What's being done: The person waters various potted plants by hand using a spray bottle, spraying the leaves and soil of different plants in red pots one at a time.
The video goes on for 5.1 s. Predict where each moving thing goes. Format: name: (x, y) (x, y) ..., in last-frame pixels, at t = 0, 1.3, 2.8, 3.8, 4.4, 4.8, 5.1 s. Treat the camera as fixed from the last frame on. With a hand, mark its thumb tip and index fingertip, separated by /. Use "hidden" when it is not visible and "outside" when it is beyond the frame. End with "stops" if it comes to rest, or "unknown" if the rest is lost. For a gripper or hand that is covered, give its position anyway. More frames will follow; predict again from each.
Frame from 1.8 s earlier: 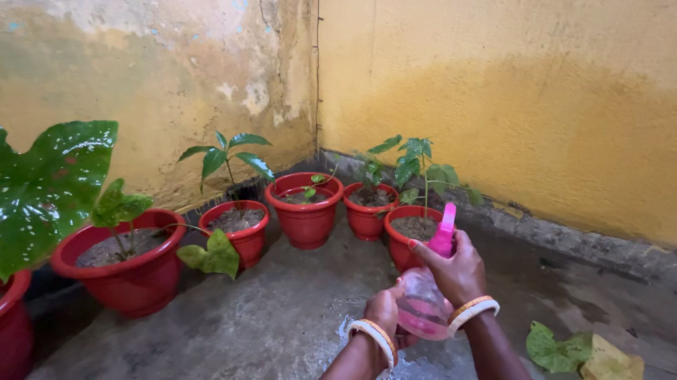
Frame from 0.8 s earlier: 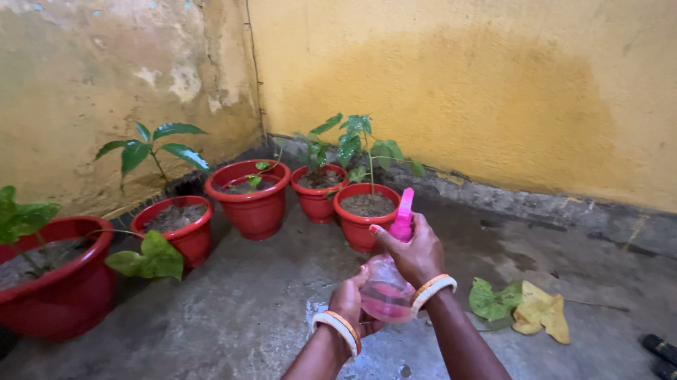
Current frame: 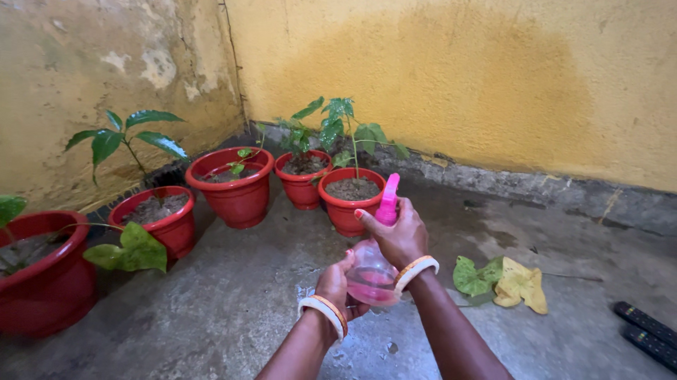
pink spray bottle: (379, 251) (368, 250) (346, 240) (303, 240) (280, 238) (266, 238) (258, 239)
left hand: (349, 251)/(368, 266) (338, 249)/(359, 263) (320, 240)/(339, 252) (275, 244)/(295, 256) (251, 245)/(270, 256) (238, 247)/(259, 257) (229, 246)/(253, 260)
right hand: (358, 214)/(387, 206) (350, 220)/(377, 206) (323, 210)/(351, 201) (275, 210)/(304, 201) (246, 208)/(279, 197) (233, 211)/(265, 198) (221, 210)/(256, 197)

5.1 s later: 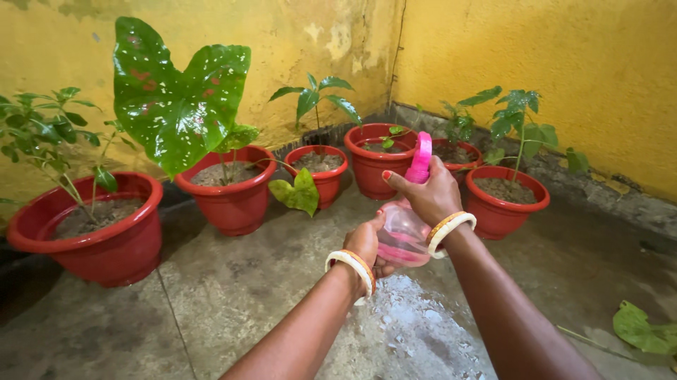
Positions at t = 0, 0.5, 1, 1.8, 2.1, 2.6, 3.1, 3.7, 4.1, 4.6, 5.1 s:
pink spray bottle: (409, 212) (392, 209) (373, 213) (337, 207) (333, 209) (324, 217) (307, 220) (291, 220) (274, 221) (262, 225) (255, 226)
left hand: (382, 212)/(396, 230) (366, 212)/(382, 231) (347, 215)/(360, 235) (310, 202)/(324, 223) (305, 208)/(319, 217) (295, 214)/(310, 224) (278, 217)/(294, 223) (260, 219)/(278, 227) (245, 218)/(260, 217) (232, 225)/(250, 229) (226, 226)/(242, 228)
right hand: (388, 177)/(415, 173) (371, 177)/(400, 169) (350, 177)/(376, 168) (317, 188)/(330, 165) (314, 189)/(329, 166) (300, 197)/(317, 175) (282, 200)/(298, 177) (265, 202)/(285, 179) (244, 202)/(262, 173) (235, 208)/(253, 182) (224, 208)/(243, 177)

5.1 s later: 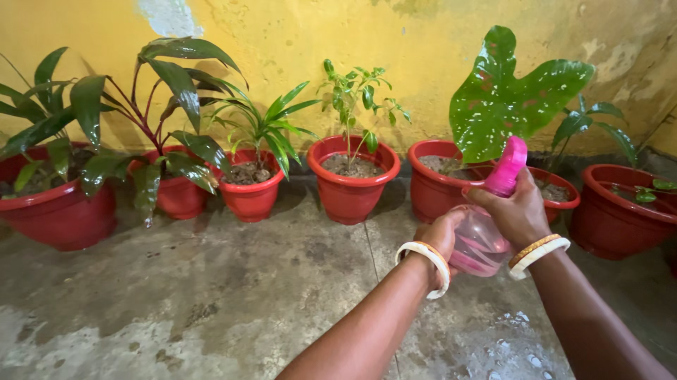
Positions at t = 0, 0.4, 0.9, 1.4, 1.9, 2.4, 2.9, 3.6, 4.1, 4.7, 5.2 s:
pink spray bottle: (487, 218) (476, 212) (452, 209) (439, 210) (423, 208) (398, 207) (389, 211) (373, 212) (357, 205) (345, 204) (336, 204)
left hand: (463, 208)/(466, 215) (452, 201)/(453, 218) (431, 196)/(438, 206) (417, 198)/(424, 208) (401, 196)/(409, 205) (378, 197)/(386, 210) (370, 200)/(377, 213) (354, 198)/(366, 207) (340, 195)/(350, 204) (324, 195)/(341, 207) (317, 195)/(335, 206)
right hand: (470, 192)/(491, 170) (457, 186)/(478, 167) (432, 183)/(454, 166) (419, 186)/(444, 167) (401, 185)/(423, 161) (379, 173)/(400, 167) (366, 176)/(389, 168) (348, 175)/(372, 165) (330, 171)/(349, 163) (319, 169)/(346, 162) (308, 170)/(330, 160)

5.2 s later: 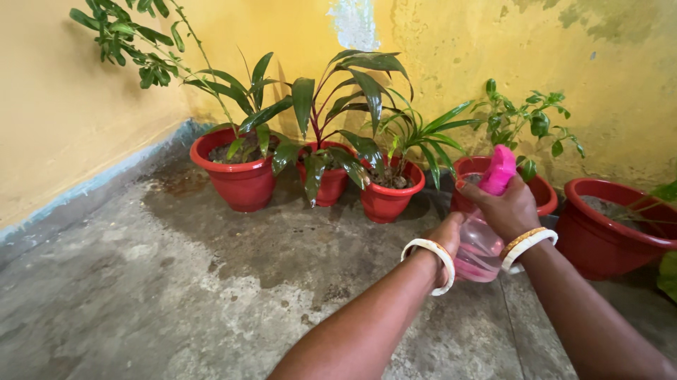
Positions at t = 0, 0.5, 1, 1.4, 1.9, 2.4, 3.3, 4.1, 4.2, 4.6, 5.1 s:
pink spray bottle: (482, 226) (468, 227) (450, 223) (433, 219) (420, 215) (409, 214) (395, 217) (373, 218) (371, 219) (363, 224) (346, 220)
left hand: (465, 212)/(477, 227) (451, 213)/(456, 227) (435, 210)/(448, 222) (413, 209)/(422, 218) (400, 206)/(411, 218) (390, 204)/(402, 215) (375, 208)/(385, 224) (353, 208)/(364, 229) (352, 209)/(361, 231) (341, 217)/(357, 235) (324, 213)/(341, 237)
right hand: (464, 186)/(484, 181) (448, 189)/(464, 182) (430, 189)/(455, 181) (410, 190)/(429, 169) (396, 185)/(424, 165) (386, 184)/(409, 165) (371, 190)/(394, 169) (348, 192)/(377, 165) (346, 192)/(372, 165) (338, 200)/(366, 179) (318, 194)/(347, 174)

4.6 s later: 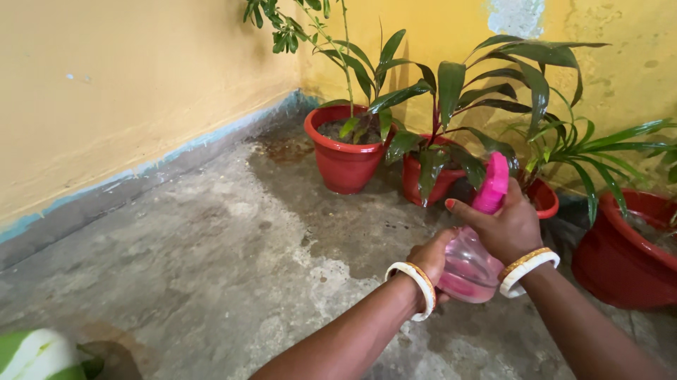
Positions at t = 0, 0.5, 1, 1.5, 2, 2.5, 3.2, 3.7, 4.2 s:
pink spray bottle: (476, 240) (457, 231) (431, 227) (408, 223) (392, 221) (405, 212) (394, 209) (374, 208) (362, 208)
left hand: (453, 227)/(462, 250) (434, 218)/(444, 247) (410, 214)/(423, 241) (385, 210)/(398, 236) (370, 210)/(383, 234) (380, 198)/(393, 220) (368, 198)/(382, 218) (348, 200)/(362, 221) (336, 201)/(350, 225)
right hand: (453, 206)/(488, 189) (433, 196)/(468, 179) (407, 194)/(437, 180) (381, 191)/(414, 171) (364, 190)/(398, 171) (379, 177)/(415, 167) (365, 178)/(400, 166) (345, 179)/(376, 159) (332, 181)/(361, 148)

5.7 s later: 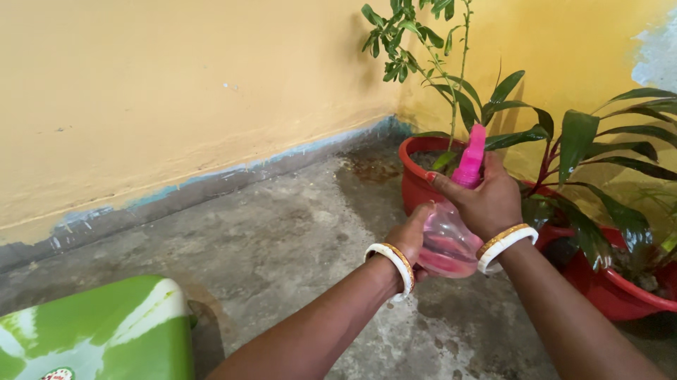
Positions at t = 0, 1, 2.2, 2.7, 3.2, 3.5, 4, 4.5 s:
pink spray bottle: (456, 214) (457, 222) (435, 224) (417, 227) (408, 227) (407, 226) (418, 217) (449, 197)
left hand: (431, 201)/(441, 228) (431, 207)/(441, 235) (410, 212)/(421, 230) (393, 216)/(406, 237) (382, 215)/(396, 236) (383, 216)/(396, 239) (396, 204)/(404, 223) (425, 183)/(438, 202)
right hand: (433, 178)/(467, 167) (436, 187)/(467, 168) (412, 193)/(442, 181) (391, 199)/(418, 177) (381, 197)/(409, 176) (381, 196)/(408, 179) (396, 184)/(429, 172) (426, 162)/(461, 158)

